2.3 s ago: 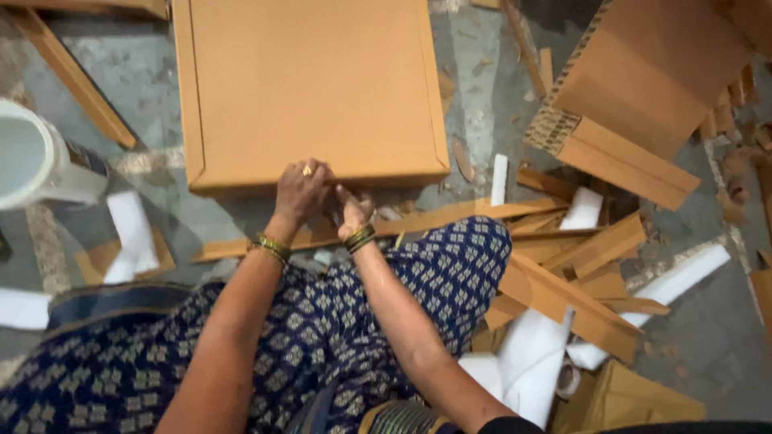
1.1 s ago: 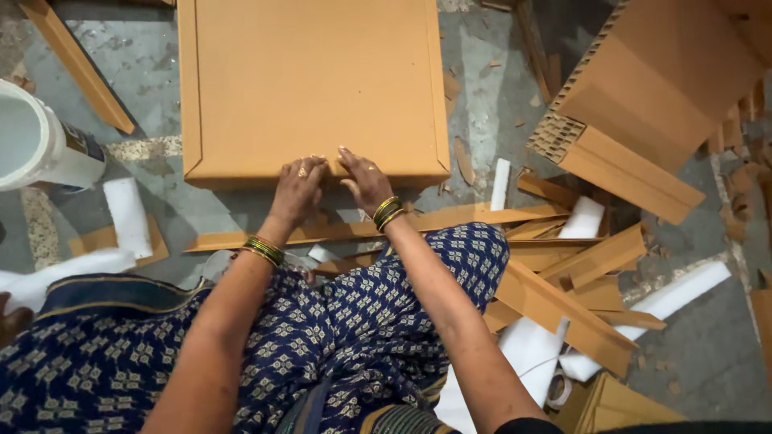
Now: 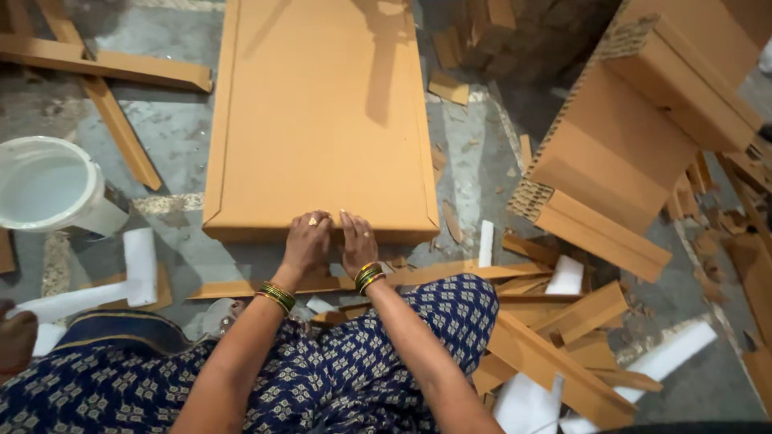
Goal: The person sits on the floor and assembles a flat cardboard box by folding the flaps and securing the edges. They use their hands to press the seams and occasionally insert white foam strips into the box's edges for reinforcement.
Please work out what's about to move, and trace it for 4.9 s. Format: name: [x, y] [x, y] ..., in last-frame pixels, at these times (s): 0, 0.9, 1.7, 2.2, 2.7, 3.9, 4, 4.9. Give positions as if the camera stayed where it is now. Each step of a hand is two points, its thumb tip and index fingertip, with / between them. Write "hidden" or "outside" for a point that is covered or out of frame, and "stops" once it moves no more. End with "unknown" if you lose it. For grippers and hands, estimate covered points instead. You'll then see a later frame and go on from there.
left hand: [328, 231]/[329, 222] [324, 246]/[329, 224] [328, 238]/[337, 239] [319, 234]/[332, 238] [322, 236]/[343, 230] [318, 235]/[335, 238] [317, 238]/[330, 240] [317, 244]/[326, 247]
right hand: [349, 236]/[344, 210] [342, 244]/[338, 216] [331, 239]/[327, 203] [333, 241]/[332, 200] [333, 230]/[332, 205] [337, 226]/[339, 199] [341, 218]/[345, 191] [374, 214]/[378, 204]

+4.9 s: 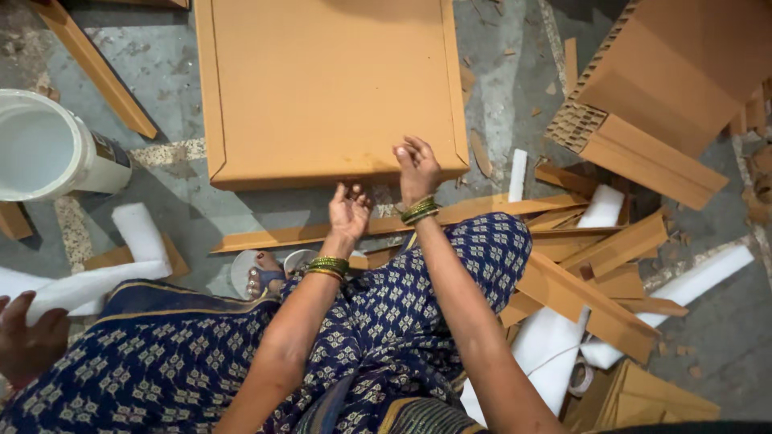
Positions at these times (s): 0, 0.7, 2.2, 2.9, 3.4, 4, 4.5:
left hand: [339, 182]/[349, 186] [352, 180]/[355, 165] [348, 176]/[347, 176] [350, 180]/[356, 172] [350, 174]/[346, 172] stops
right hand: [400, 151]/[405, 139] [357, 188]/[353, 170] [365, 175]/[348, 167] [371, 181]/[357, 176] [356, 178]/[360, 175] [352, 185]/[353, 180] [364, 180]/[377, 176]

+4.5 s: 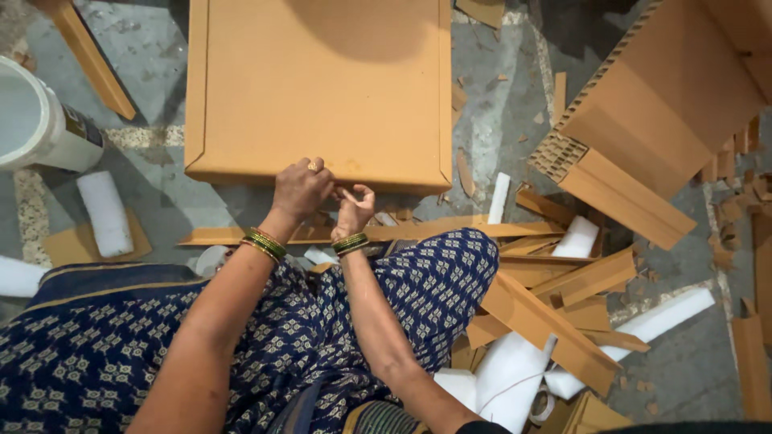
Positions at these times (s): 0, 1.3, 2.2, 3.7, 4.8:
right hand: [343, 190]/[356, 187] [336, 207]/[340, 204] [337, 183]/[327, 172] [338, 193]/[331, 189] [380, 193]/[385, 187]

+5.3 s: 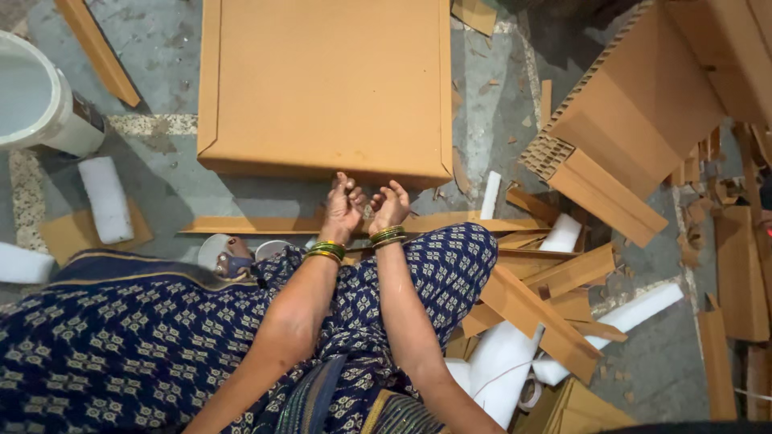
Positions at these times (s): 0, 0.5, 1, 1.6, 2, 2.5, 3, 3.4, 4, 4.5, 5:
left hand: [339, 175]/[343, 181] [309, 176]/[340, 177] [310, 178]/[342, 176] [305, 188]/[340, 175] [318, 177]/[346, 177] [309, 183]/[342, 175] [339, 171]/[345, 184] [339, 170]/[345, 186] [325, 176]/[338, 191] [268, 113]/[236, 89] [266, 121]/[229, 90]
right hand: [386, 190]/[392, 183] [346, 172]/[358, 142] [343, 170]/[347, 130] [345, 178]/[351, 134] [349, 175]/[356, 138] [365, 163]/[379, 126] [364, 168]/[375, 136] [368, 168]/[375, 133] [432, 153]/[457, 140] [480, 158]/[484, 160] [457, 162]/[476, 159]

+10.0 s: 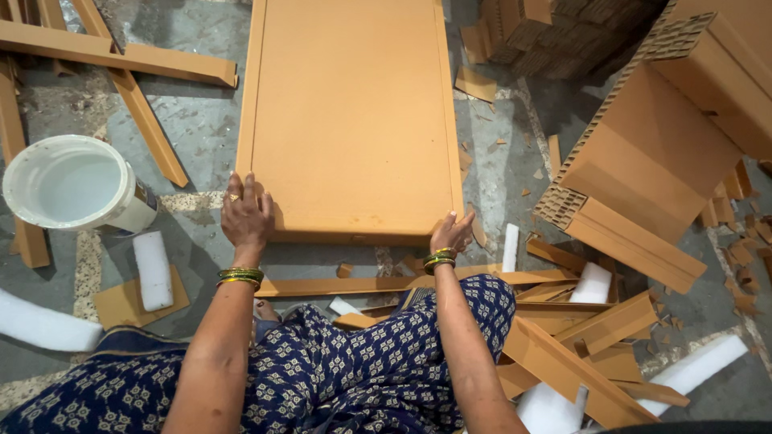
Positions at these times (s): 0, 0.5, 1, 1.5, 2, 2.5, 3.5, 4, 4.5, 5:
narrow white foam strip: [509, 250] [509, 250] [509, 250] [509, 250] [509, 250] [509, 250] [497, 232] [491, 244] [534, 205] [562, 231]
left hand: [266, 195]/[249, 175] [306, 215]/[283, 185] [349, 250]/[343, 208] [355, 241]/[349, 204] [360, 236]/[352, 201] [331, 225]/[341, 233] [326, 234]/[336, 243] [338, 228]/[343, 242] [328, 228]/[342, 234] [328, 228]/[339, 236]
right hand: [452, 212]/[475, 213] [452, 205]/[474, 204] [451, 217]/[475, 217] [445, 216]/[472, 215] [445, 218]/[475, 216] [430, 221]/[460, 209] [472, 216]/[482, 224] [476, 266]/[492, 255] [549, 198]/[551, 197] [655, 392]/[663, 398]

